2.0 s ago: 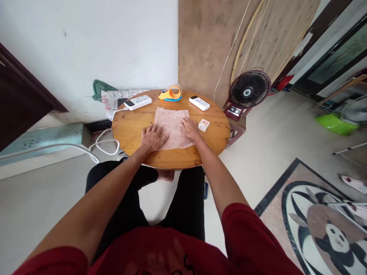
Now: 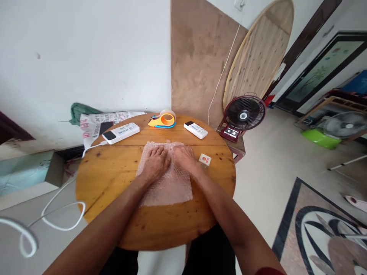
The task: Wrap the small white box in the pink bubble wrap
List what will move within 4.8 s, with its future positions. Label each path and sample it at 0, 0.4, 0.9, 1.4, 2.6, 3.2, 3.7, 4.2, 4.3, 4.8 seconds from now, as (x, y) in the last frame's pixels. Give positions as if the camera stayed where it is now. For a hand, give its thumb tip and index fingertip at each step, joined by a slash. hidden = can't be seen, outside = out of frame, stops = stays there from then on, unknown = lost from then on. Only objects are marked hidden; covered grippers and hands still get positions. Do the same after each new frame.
small white box with red logo: (205, 160) (205, 160) (205, 160) (205, 160) (205, 160) (205, 160) (204, 157) (203, 154) (192, 156) (186, 157)
pink bubble wrap sheet: (166, 173) (167, 174) (167, 172) (164, 171) (164, 166) (168, 165) (166, 165) (166, 166) (168, 167) (169, 167)
left hand: (169, 158)/(167, 150) (167, 157)/(166, 149) (166, 155)/(166, 148) (162, 153)/(163, 148) (177, 181)/(175, 158) (184, 191)/(187, 170) (183, 190)/(185, 170) (184, 191)/(185, 170) (185, 192)/(188, 169) (171, 169)/(179, 164)
right hand: (176, 155)/(174, 155) (176, 151)/(176, 150) (175, 159)/(170, 157) (180, 159)/(177, 157) (182, 164)/(180, 162) (185, 157)/(183, 157) (190, 156)/(185, 153) (202, 162)/(203, 154) (189, 165)/(190, 153) (184, 160)/(183, 155)

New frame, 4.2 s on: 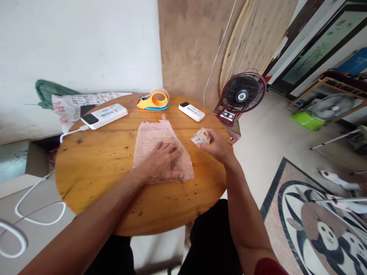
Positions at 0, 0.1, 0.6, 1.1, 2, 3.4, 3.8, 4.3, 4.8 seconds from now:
small white box with red logo: (201, 137) (190, 139) (182, 141) (171, 148) stops
left hand: (182, 176)/(183, 154) (183, 177)/(186, 154) (167, 154)/(176, 149) (157, 148)/(163, 147) stops
right hand: (200, 146)/(201, 137) (188, 149)/(188, 136) (181, 145)/(180, 139) (172, 157)/(172, 142) (172, 154)/(171, 139) stops

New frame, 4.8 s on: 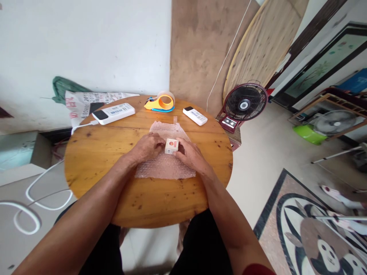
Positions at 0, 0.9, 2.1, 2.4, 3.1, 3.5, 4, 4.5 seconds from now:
pink bubble wrap sheet: (165, 151) (166, 152) (170, 142) (169, 140) (169, 144) (170, 146) stops
left hand: (161, 146)/(166, 147) (161, 146)/(166, 147) (170, 152)/(169, 145) (169, 151)/(168, 148) (170, 149)/(167, 149) stops
right hand: (175, 153)/(175, 139) (178, 147)/(179, 139) (186, 155)/(182, 159) (184, 147)/(182, 151) (180, 150)/(180, 152) (181, 151)/(188, 156) (185, 152)/(188, 156) (184, 153)/(186, 153)

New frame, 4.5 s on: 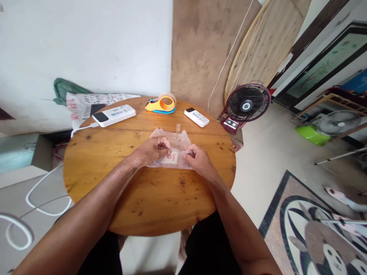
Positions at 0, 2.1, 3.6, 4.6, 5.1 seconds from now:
pink bubble wrap sheet: (170, 151) (165, 150) (177, 145) (174, 149) (176, 149)
left hand: (173, 153)/(168, 152) (155, 153)/(138, 144) (172, 158)/(172, 158) (172, 159)/(176, 156) (175, 160)/(177, 158)
right hand: (186, 156)/(188, 156) (172, 165)/(169, 159) (181, 163)/(176, 160) (183, 158)/(185, 145) (182, 153)/(183, 143)

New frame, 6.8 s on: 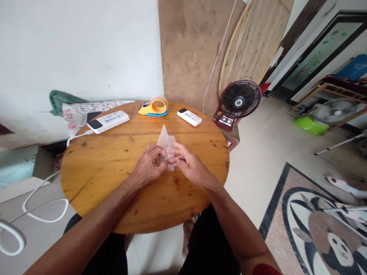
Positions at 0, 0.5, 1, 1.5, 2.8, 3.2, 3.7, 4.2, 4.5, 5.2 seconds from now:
left hand: (164, 161)/(165, 157) (163, 162)/(167, 156) (164, 163)/(168, 157) (164, 162)/(168, 157) (164, 163)/(172, 155) (165, 162)/(172, 156) (164, 162)/(171, 154) (163, 157)/(168, 150) (163, 157)/(167, 151) (163, 155)/(158, 149)
right hand: (178, 161)/(171, 144) (176, 158)/(171, 143) (168, 149)/(169, 151) (178, 138)/(171, 130) (169, 139)/(173, 141) (167, 141)/(169, 141) (167, 139)/(168, 139) (163, 138)/(163, 135) (163, 144)/(167, 144) (164, 153)/(166, 153)

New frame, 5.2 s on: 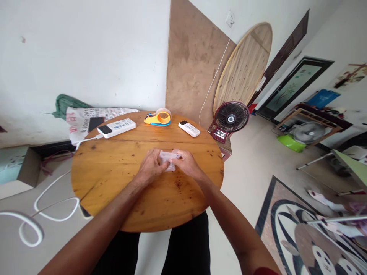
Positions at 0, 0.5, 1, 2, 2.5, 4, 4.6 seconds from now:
pink bubble wrap sheet: (169, 160) (168, 164) (168, 168) (165, 163) (165, 162) (164, 164) (161, 161)
left hand: (168, 161)/(164, 155) (160, 166)/(164, 163) (161, 169)/(162, 164) (167, 162)/(169, 158) (167, 165)/(170, 157) (167, 161)/(166, 160) (165, 157)/(163, 156)
right hand: (170, 159)/(171, 159) (172, 172)/(168, 164) (174, 171)/(167, 166) (170, 158)/(166, 159) (168, 164)/(166, 156) (170, 163)/(165, 157) (165, 168)/(163, 159)

